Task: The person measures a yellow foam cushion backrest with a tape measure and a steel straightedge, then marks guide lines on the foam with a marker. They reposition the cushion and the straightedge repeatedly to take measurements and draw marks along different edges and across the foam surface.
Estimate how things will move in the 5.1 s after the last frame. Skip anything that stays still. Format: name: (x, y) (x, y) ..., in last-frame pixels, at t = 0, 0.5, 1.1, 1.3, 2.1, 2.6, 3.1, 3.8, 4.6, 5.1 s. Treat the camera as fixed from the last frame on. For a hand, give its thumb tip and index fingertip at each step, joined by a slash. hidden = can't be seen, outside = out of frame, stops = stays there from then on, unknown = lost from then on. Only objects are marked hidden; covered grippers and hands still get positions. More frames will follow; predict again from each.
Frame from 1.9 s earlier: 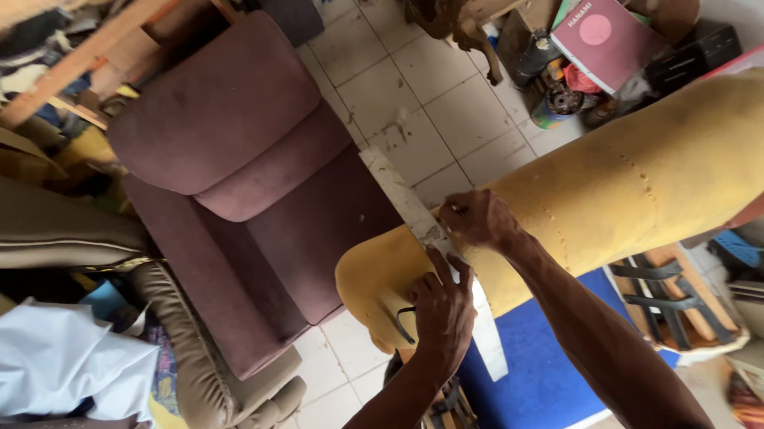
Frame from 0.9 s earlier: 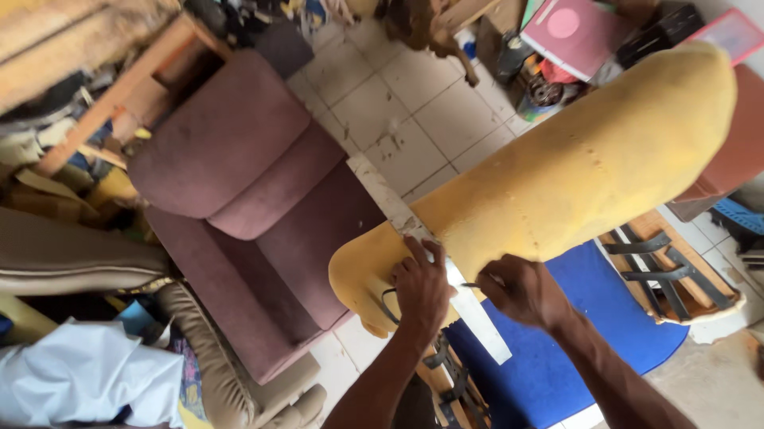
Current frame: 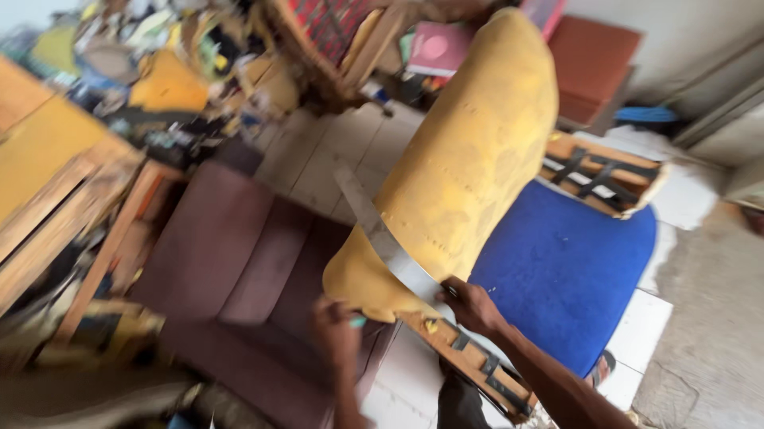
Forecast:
steel straightedge: (408, 268) (672, 357) outside outside (551, 332) (684, 138) (703, 343) outside stops
chair with yellow foam backrest and blue seat: (454, 173) (449, 185) (486, 296) (529, 363) outside stops
teal tape measure with yellow tape: (356, 321) (333, 312) outside outside (494, 405) (505, 311) (513, 245) (490, 321) (452, 272) (457, 272)
left hand: (344, 299)/(341, 299) (334, 270)/(339, 271) outside outside (534, 393)/(546, 407) (597, 318)/(605, 329) (547, 232)/(539, 256) (510, 307)/(517, 304) (459, 284)/(460, 270) (463, 281)/(459, 268)
right hand: (444, 297)/(445, 291) outside outside outside outside (497, 349)/(498, 356) (676, 375)/(662, 401) (553, 349)/(553, 351) (482, 359)/(486, 363) (488, 366)/(485, 365)

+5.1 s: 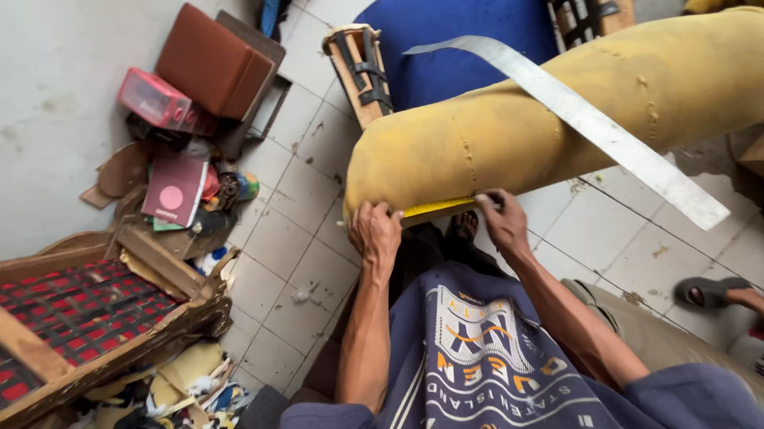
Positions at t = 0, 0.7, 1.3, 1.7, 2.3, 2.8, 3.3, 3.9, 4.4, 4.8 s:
steel straightedge: (581, 119) (581, 119) (581, 119) (581, 119) (581, 119) (581, 119) (581, 119) (562, 104) (650, 45) outside
teal tape measure with yellow tape: (392, 216) (391, 212) (391, 211) (389, 210) (389, 210) (391, 210) (392, 210) (400, 223) (580, 180) (559, 171)
thin dark marker pen: hidden (482, 254) (469, 252) (469, 249) (459, 244) (464, 239) (469, 223) (672, 116) (715, 31) outside
left hand: (400, 212)/(387, 214) (402, 210)/(387, 210) (401, 209)/(387, 208) (401, 209)/(387, 210) (400, 208)/(386, 207) (401, 208)/(388, 208) (402, 209)/(389, 209) (419, 216)/(406, 219) (597, 175)/(578, 178) (578, 166)/(560, 170)
right hand: (482, 198)/(482, 200) (462, 240)/(466, 231) (455, 238)/(459, 224) (455, 238)/(457, 221) (451, 244)/(451, 224) (457, 235)/(452, 216) (461, 224)/(456, 208) (628, 160)/(643, 143) (697, 71)/(696, 44) outside

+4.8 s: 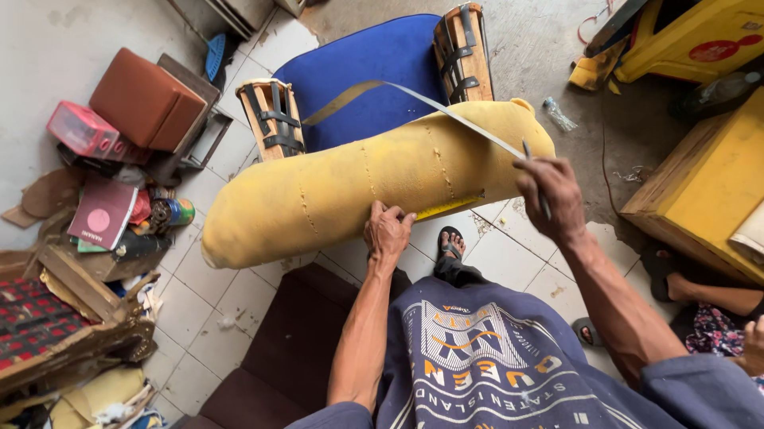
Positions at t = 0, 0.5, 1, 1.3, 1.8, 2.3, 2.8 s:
steel straightedge: (436, 107) (409, 84) (409, 84) (409, 84) (409, 84) (360, 60) (362, 34)
chair with yellow foam backrest and blue seat: (376, 185) (376, 185) (376, 185) (376, 185) (376, 185) (376, 185) (378, 153)
teal tape measure with yellow tape: (401, 219) (399, 219) (398, 219) (398, 218) (399, 218) (383, 239) (354, 174)
thin dark marker pen: (535, 176) (537, 151) (513, 212) (495, 198) (493, 187) (577, 103) (467, 79)
left hand: (415, 216)/(403, 218) (410, 217)/(397, 220) (409, 217)/(397, 220) (410, 216)/(397, 220) (410, 216)/(397, 220) (385, 227)/(376, 219) (362, 166)/(354, 163)
right hand: (520, 176)/(519, 161) (517, 161)/(522, 140) (497, 209)/(496, 201) (489, 203)/(487, 197) (491, 193)/(487, 186) (546, 99)/(547, 90) (454, 107)/(451, 87)

